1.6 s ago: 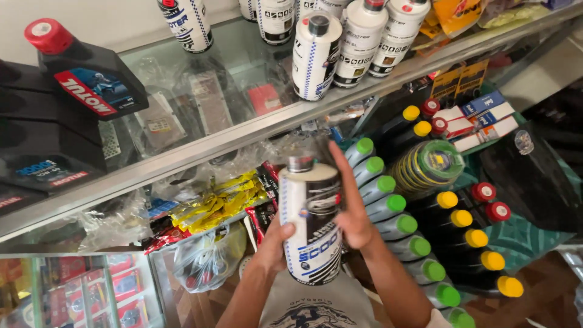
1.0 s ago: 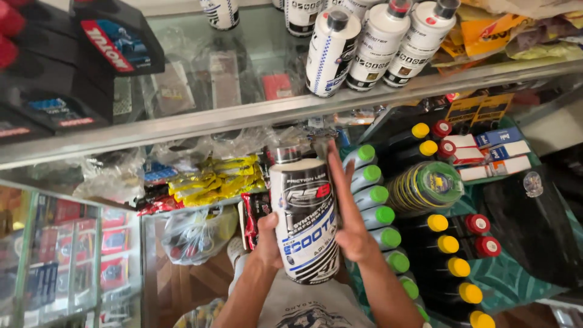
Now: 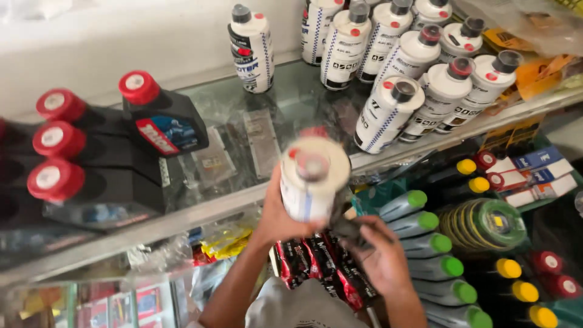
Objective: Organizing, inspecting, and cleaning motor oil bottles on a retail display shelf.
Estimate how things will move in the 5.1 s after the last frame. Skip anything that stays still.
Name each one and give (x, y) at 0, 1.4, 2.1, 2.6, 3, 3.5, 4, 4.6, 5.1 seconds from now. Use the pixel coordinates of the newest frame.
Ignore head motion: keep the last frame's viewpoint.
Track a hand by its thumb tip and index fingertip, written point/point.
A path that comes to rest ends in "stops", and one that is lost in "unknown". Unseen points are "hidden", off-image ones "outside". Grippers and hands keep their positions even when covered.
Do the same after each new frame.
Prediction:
white scooter oil bottle with red cap: (314, 178) (345, 83) (354, 79) (368, 72) (369, 74) (361, 73) stops
white scooter oil bottle with grey cap: (387, 114) (387, 114) (387, 114) (387, 114) (387, 114) (384, 108) (377, 147) (339, 217) (352, 250)
left hand: (319, 222)/(299, 155) (359, 112)/(327, 71) (344, 108)/(334, 73) (359, 98)/(347, 72) (355, 98)/(346, 77) (339, 139)/(330, 136) (340, 180)/(332, 135) (331, 237)/(329, 212) (347, 270)/(340, 242)
right hand: (365, 232)/(357, 221) (355, 76)/(363, 59) (392, 63)/(367, 51) (393, 57)/(389, 32) (396, 47)/(396, 24) (368, 111)/(407, 66) (366, 163)/(414, 103) (341, 272)/(357, 231) outside/(377, 303)

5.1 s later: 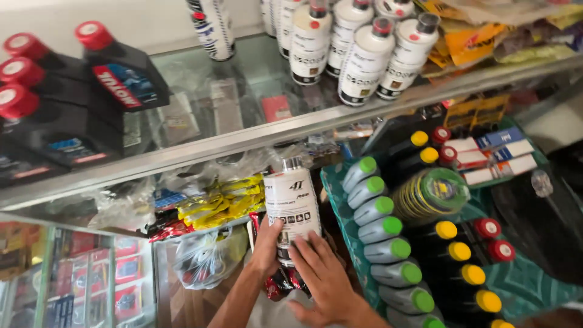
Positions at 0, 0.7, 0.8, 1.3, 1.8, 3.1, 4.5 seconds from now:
white scooter oil bottle with grey cap: (292, 208) (226, 214) (207, 219) (170, 217) (161, 219) (226, 233) (221, 254)
left hand: (282, 222)/(286, 203) (232, 225)/(250, 208) (220, 229)/(241, 210) (181, 225)/(213, 217) (176, 222)/(197, 211) (225, 226)/(243, 224) (229, 235)/(245, 233)
right hand: (289, 296)/(293, 243) (213, 255)/(247, 185) (204, 229)/(229, 167) (164, 255)/(195, 197) (153, 283)/(161, 236) (228, 255)/(239, 197) (207, 251)/(199, 202)

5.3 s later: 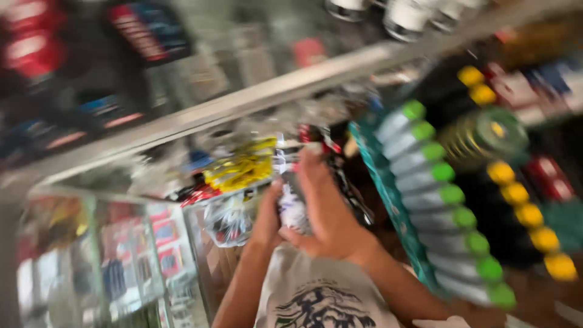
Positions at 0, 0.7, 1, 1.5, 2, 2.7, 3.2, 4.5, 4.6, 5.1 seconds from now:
white scooter oil bottle with grey cap: (291, 196) (329, 191) (335, 203) (330, 203) (313, 199) (325, 201) (334, 209) (346, 239) (348, 237) (339, 226)
small dark wiping cloth: hidden hidden hidden hidden hidden hidden (368, 182) (340, 187) (338, 190) (368, 194)
left hand: (277, 180)/(297, 186) (303, 183)/(322, 187) (307, 187)/(331, 192) (305, 195)/(323, 192) (297, 205)/(312, 192) (332, 236)/(323, 180) (340, 251)/(327, 193) (331, 269)/(342, 216) (334, 268)/(346, 218) (330, 252)/(336, 202)
right hand: (284, 232)/(300, 164) (331, 254)/(347, 199) (334, 201)/(344, 145) (340, 225)/(340, 175) (334, 224)/(339, 175) (359, 215)/(339, 224) (367, 185)/(354, 169) (351, 184)/(336, 202) (344, 175)/(339, 205) (359, 202)/(347, 189)

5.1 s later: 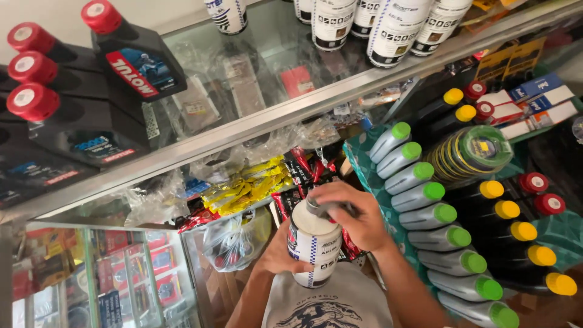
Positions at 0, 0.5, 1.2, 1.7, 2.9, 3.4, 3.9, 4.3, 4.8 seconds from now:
white scooter oil bottle with grey cap: (314, 241) (316, 184) (359, 140) (359, 68) (362, 26) (354, 25) (353, 29) (357, 32) (357, 32)
white scooter oil bottle with red cap: (398, 31) (398, 31) (398, 31) (398, 31) (398, 31) (398, 31) (413, 14) (447, 50) (344, 203)
small dark wiping cloth: (337, 209) (362, 184) hidden hidden hidden hidden hidden hidden (383, 156)
left hand: (309, 267)/(316, 218) (329, 219)/(314, 173) (347, 190)/(347, 109) (363, 124)/(330, 51) (352, 69)/(335, 20) (357, 69)/(314, 35) (354, 78)/(313, 37) (368, 98)/(318, 44) (333, 205)/(332, 175)
right hand: (329, 217)/(317, 205) (353, 192)/(351, 170) (338, 185)/(363, 112) (326, 83)/(375, 48) (343, 52)/(387, 31) (407, 10)/outside (400, 34)/outside (429, 78)/(484, 17) (355, 180)/(369, 134)

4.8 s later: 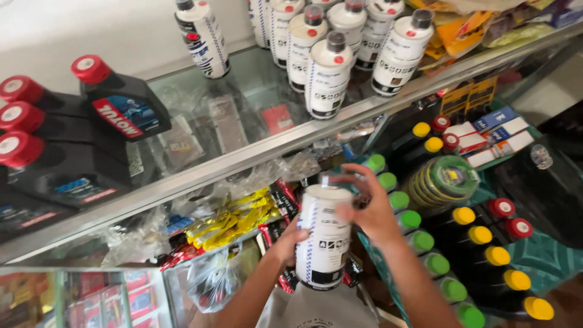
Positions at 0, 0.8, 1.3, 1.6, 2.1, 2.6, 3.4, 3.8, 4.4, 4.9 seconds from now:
white scooter oil bottle with red cap: (324, 233) (280, 241) (283, 244) (278, 237) (280, 239) (291, 248) (281, 242) (292, 245) (290, 243) (290, 226)
small dark wiping cloth: (355, 187) (300, 209) (301, 228) (302, 240) (303, 258) (312, 224) hidden hidden hidden (322, 278)
left hand: (315, 235)/(314, 206) (279, 246)/(282, 228) (280, 245)/(283, 228) (261, 236)/(281, 229) (256, 232)/(279, 223) (273, 243)/(295, 237) (266, 240)/(282, 232) (278, 244)/(296, 240) (278, 243)/(294, 235) (297, 254)/(284, 206)
right hand: (330, 211)/(342, 167) (276, 275)/(282, 222) (276, 265)/(283, 215) (293, 310)/(293, 253) (292, 310)/(283, 263) (299, 299)/(295, 236) (298, 317)/(292, 251) (290, 269)/(291, 213) (293, 260)/(290, 204) (335, 251)/(308, 249)

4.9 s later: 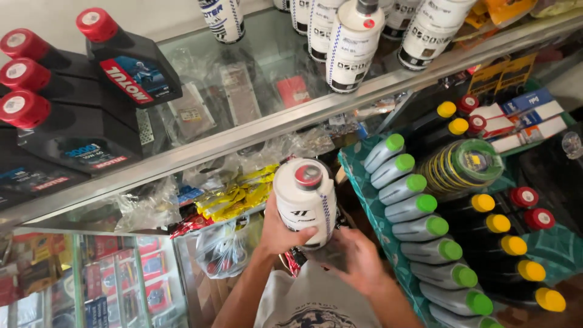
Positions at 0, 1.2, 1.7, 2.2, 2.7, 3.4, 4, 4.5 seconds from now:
white scooter oil bottle with red cap: (305, 200) (311, 220) (309, 227) (349, 188) (406, 178) (448, 67) (424, 29) (423, 7)
small dark wiping cloth: (333, 253) hidden hidden (354, 241) (451, 169) hidden hidden (431, 24)
left hand: (311, 229)/(300, 180) (322, 247)/(303, 195) (318, 248)/(307, 201) (368, 214)/(340, 160) (419, 209)/(383, 160) (439, 106)/(420, 48) (394, 52)/outside outside
right hand: (348, 228)/(320, 224) (316, 246)/(330, 202) (323, 237)/(314, 212) (373, 217)/(353, 197) (431, 200)/(434, 147) (425, 94)/(453, 33) (406, 47)/outside (411, 37)/outside

